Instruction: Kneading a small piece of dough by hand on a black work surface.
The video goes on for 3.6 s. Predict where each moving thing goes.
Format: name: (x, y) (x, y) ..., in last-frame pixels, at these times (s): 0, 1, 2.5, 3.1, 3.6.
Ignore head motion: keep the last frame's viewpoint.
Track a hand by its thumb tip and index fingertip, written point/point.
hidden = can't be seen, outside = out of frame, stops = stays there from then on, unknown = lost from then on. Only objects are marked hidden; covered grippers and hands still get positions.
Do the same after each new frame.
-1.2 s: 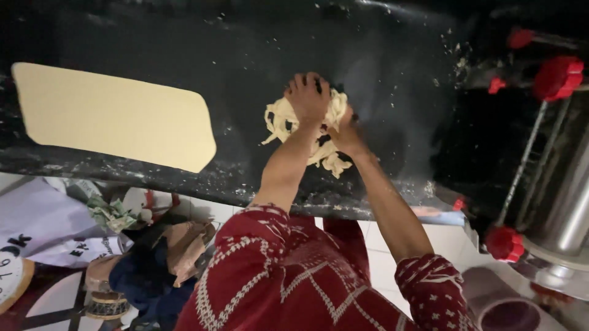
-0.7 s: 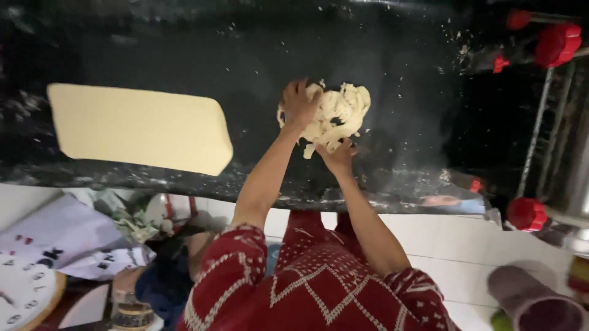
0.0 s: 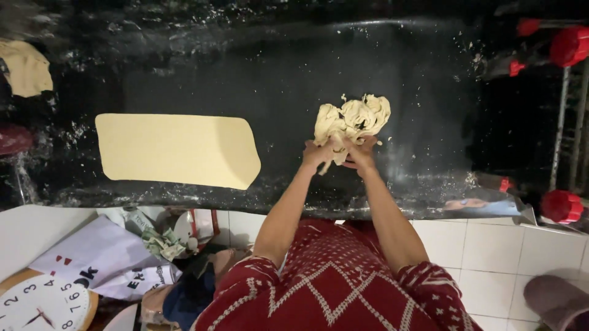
ragged lump of pale dough scraps: (350, 124) (354, 116) (344, 123) (349, 109) (347, 116)
left hand: (333, 136)/(315, 140) (327, 101)/(315, 102) (329, 93)/(323, 97) (338, 73)/(334, 75) (329, 82)/(332, 78)
right hand: (343, 135)/(365, 136) (347, 131)/(364, 130) (343, 85)/(349, 84) (384, 81)/(382, 78) (348, 96)/(350, 89)

